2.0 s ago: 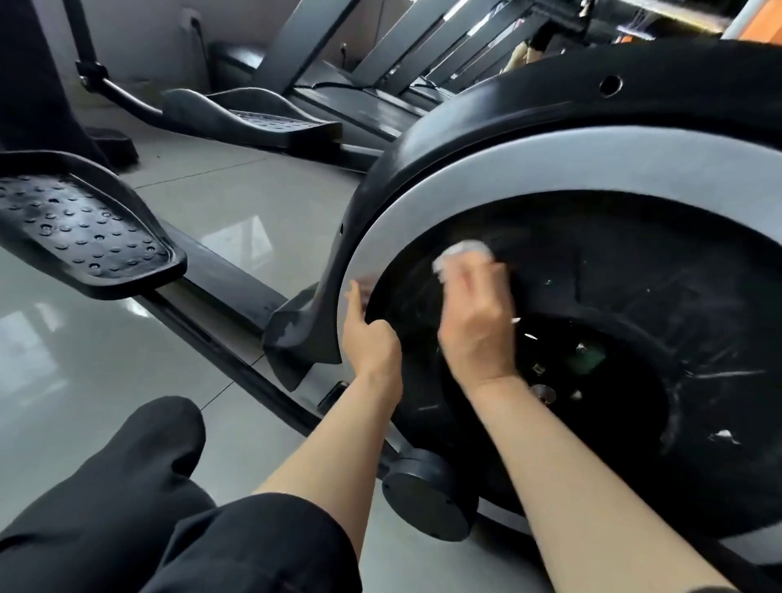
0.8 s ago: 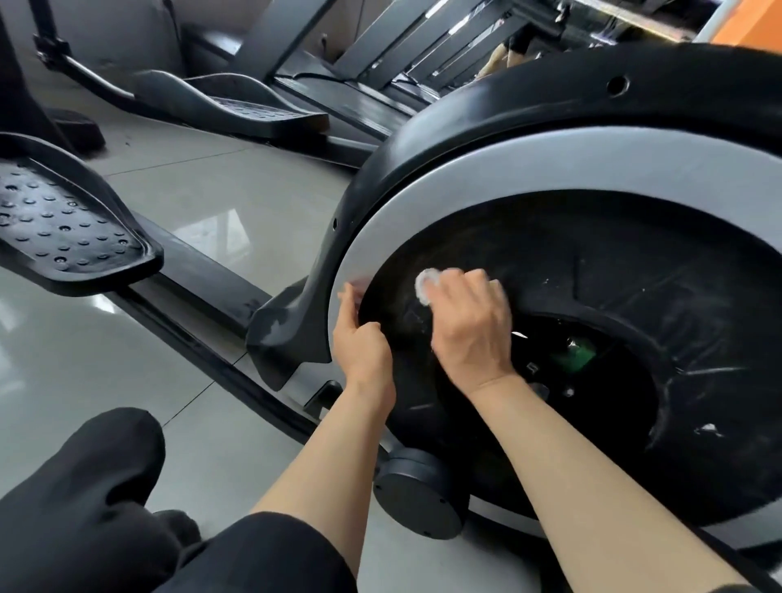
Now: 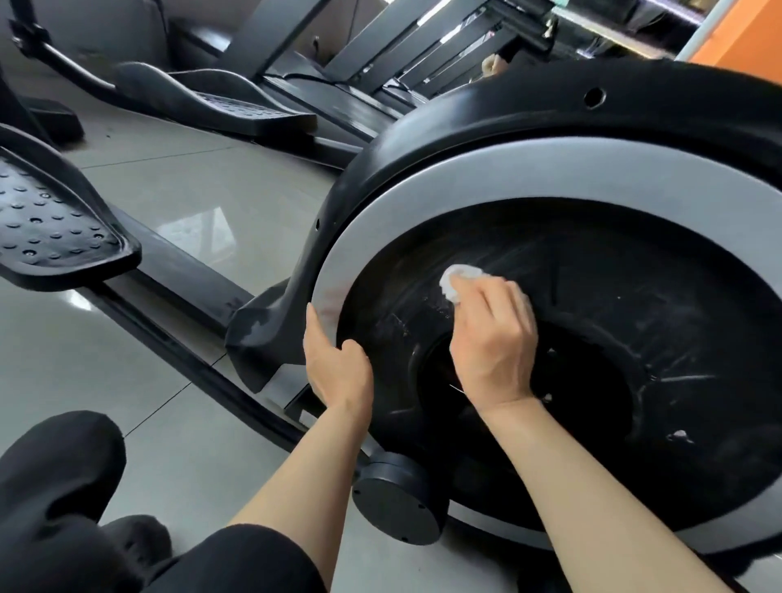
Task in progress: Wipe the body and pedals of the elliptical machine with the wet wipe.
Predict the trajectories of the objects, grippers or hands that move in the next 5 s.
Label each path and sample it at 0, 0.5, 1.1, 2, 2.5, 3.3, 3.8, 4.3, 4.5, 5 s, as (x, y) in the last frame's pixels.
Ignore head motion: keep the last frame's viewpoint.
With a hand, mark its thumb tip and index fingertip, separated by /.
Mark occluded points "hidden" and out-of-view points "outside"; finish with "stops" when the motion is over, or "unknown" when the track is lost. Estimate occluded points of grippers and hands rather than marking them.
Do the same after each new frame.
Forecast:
crumpled white wet wipe: (459, 281) (373, 374) (375, 402) (440, 294) (389, 345) (371, 323) (376, 381) (393, 378) (421, 331) (393, 259)
left hand: (340, 350)/(305, 303) (321, 366)/(300, 328) (324, 374)/(300, 333) (356, 354)/(305, 332) (350, 361)/(304, 331) (337, 396)/(307, 352) (335, 398)/(307, 354) (338, 393)/(308, 352) (339, 391)/(308, 351) (346, 343)/(325, 296)
right hand: (486, 288)/(463, 281) (384, 376)/(374, 371) (385, 414)/(376, 416) (458, 291)/(446, 296) (403, 336)/(399, 349) (387, 324)/(377, 328) (386, 375)/(386, 388) (412, 364)/(410, 378) (449, 324)/(432, 330) (415, 253)/(405, 270)

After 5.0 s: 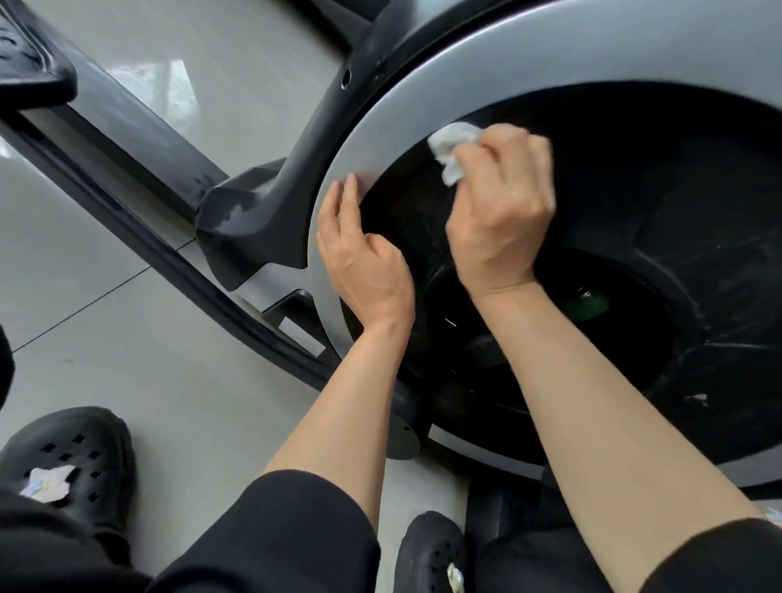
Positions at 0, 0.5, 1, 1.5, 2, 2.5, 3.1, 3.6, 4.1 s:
crumpled white wet wipe: (453, 147) (433, 177) (695, 144) (732, 259) (768, 306) outside (704, 196) (745, 326) (737, 377)
left hand: (362, 249)/(342, 184) (385, 222)/(386, 149) (576, 212)/(613, 126) (601, 260)/(692, 150) (661, 265)/(704, 157) (655, 248)/(700, 146) (637, 235)/(692, 130) (631, 304)/(727, 272) (600, 345)/(708, 310)
right hand: (488, 142)/(464, 165) (459, 168)/(445, 186) (754, 146)/(703, 145) outside/(728, 278) outside/(759, 318) outside (748, 225)/(725, 201) (776, 346)/(747, 326) (771, 401)/(750, 377)

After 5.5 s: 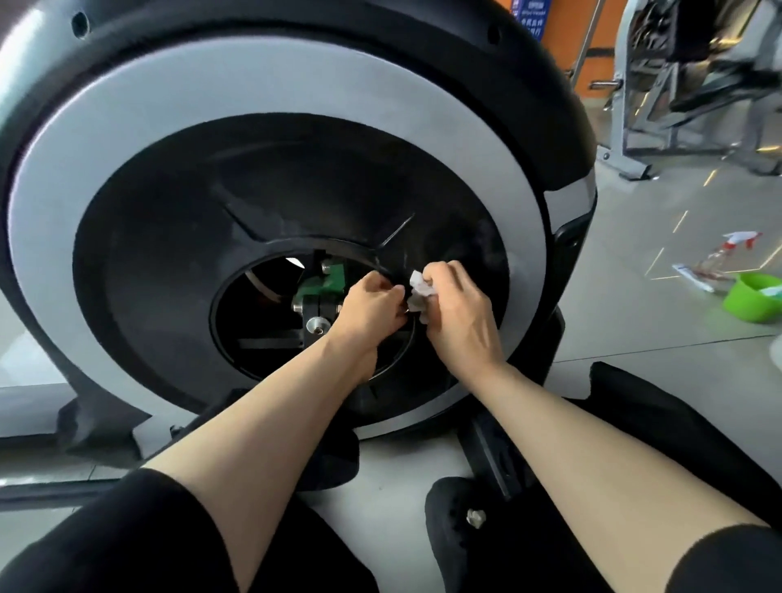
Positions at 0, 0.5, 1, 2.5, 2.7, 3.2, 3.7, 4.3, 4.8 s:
crumpled white wet wipe: (420, 292) (438, 287) (451, 283) (443, 255) (447, 240) (446, 243) (433, 296) (415, 269) (497, 290)
left hand: (400, 293)/(404, 291) (405, 302)/(410, 291) (393, 282)/(401, 303) (390, 281)/(406, 283) (393, 283)/(408, 287) (392, 280)/(410, 287) (395, 289)/(411, 288) (381, 278)/(413, 285) (416, 295)/(413, 291)
right hand: (435, 295)/(429, 281) (452, 283)/(446, 292) (462, 282)/(455, 287) (443, 270)/(442, 283) (441, 249)/(442, 270) (440, 256)/(444, 244) (445, 298)/(431, 298) (423, 275)/(417, 278) (507, 295)/(491, 294)

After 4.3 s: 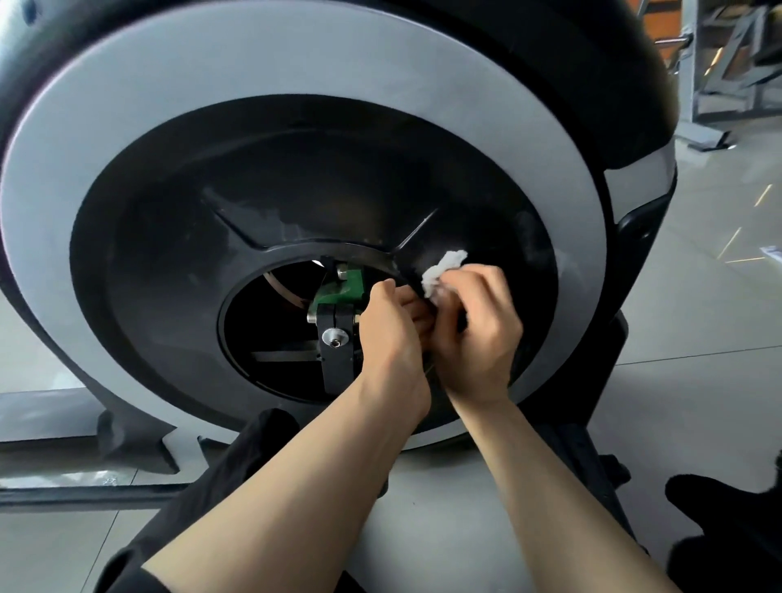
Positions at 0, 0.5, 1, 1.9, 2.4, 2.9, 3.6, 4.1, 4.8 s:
crumpled white wet wipe: (441, 273) (542, 294) (539, 297) (431, 142) (562, 209) (575, 237) (521, 347) (495, 348) (523, 297)
left hand: (401, 285)/(437, 293) (442, 304)/(440, 297) (443, 310)/(441, 308) (416, 291)/(436, 291) (501, 313)/(482, 265) (508, 329)/(487, 271) (478, 348)/(467, 320) (474, 350)/(468, 325) (456, 372)/(433, 316)
right hand: (450, 280)/(443, 283) (555, 301)/(535, 299) (552, 297)/(531, 304) (454, 171)/(433, 159) (576, 237)/(552, 229) (587, 269)/(569, 262) (527, 356)/(517, 351) (505, 358)/(489, 354) (534, 322)/(517, 315)

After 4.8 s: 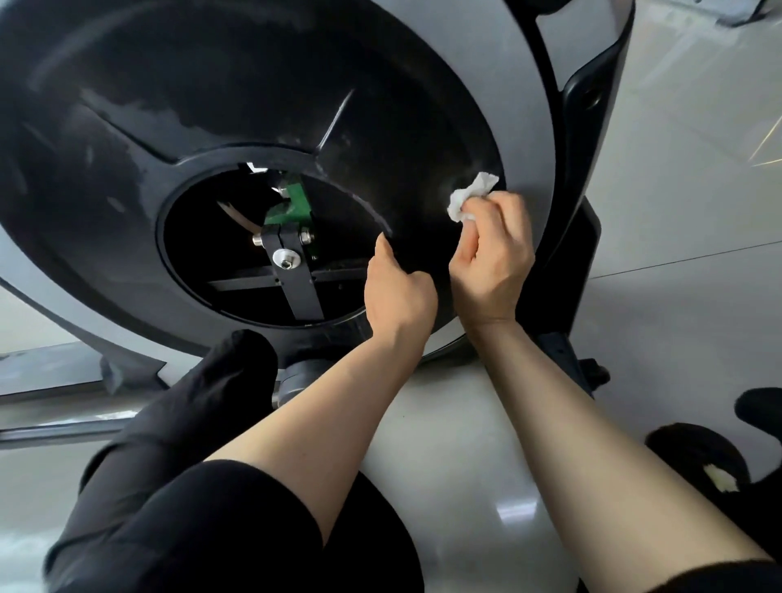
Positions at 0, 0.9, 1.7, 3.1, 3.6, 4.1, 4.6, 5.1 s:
crumpled white wet wipe: (472, 197) (478, 259) (432, 232) (371, 328) (451, 309) (540, 221) (557, 205) (498, 295)
left hand: (407, 282)/(385, 229) (398, 317)/(391, 274) (380, 294)/(390, 269) (328, 362)/(329, 311) (393, 339)/(369, 285) (424, 339)/(403, 285) (460, 326)/(471, 259) (392, 366)/(386, 313)
right hand: (485, 222)/(467, 217) (475, 270)/(468, 262) (438, 242)/(427, 237) (384, 338)/(374, 329) (461, 318)/(448, 310) (553, 246)/(536, 230) (566, 227)/(554, 209) (496, 307)/(495, 294)

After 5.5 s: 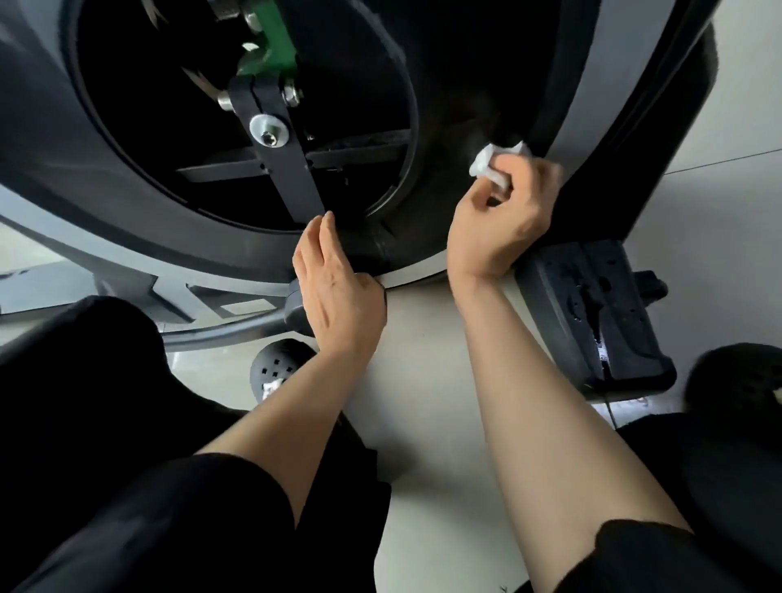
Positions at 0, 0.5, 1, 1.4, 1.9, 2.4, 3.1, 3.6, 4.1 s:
crumpled white wet wipe: (495, 163) (462, 143) (394, 216) (342, 253) (283, 261) (261, 249) (388, 255) (322, 255) (244, 296)
left hand: (343, 282)/(318, 213) (318, 295)/(318, 224) (299, 318)/(274, 258) (330, 263)/(333, 253) (280, 264)/(277, 264) (263, 251)/(264, 252) (390, 258)/(391, 259) (319, 263)/(316, 262) (262, 307)/(270, 340)
right hand: (499, 191)/(490, 169) (474, 163)/(457, 146) (400, 233)/(389, 217) (348, 262)/(342, 263) (350, 248)/(340, 240) (364, 248)/(357, 239) (445, 244)/(434, 240) (372, 248)/(376, 247) (325, 261)/(322, 251)

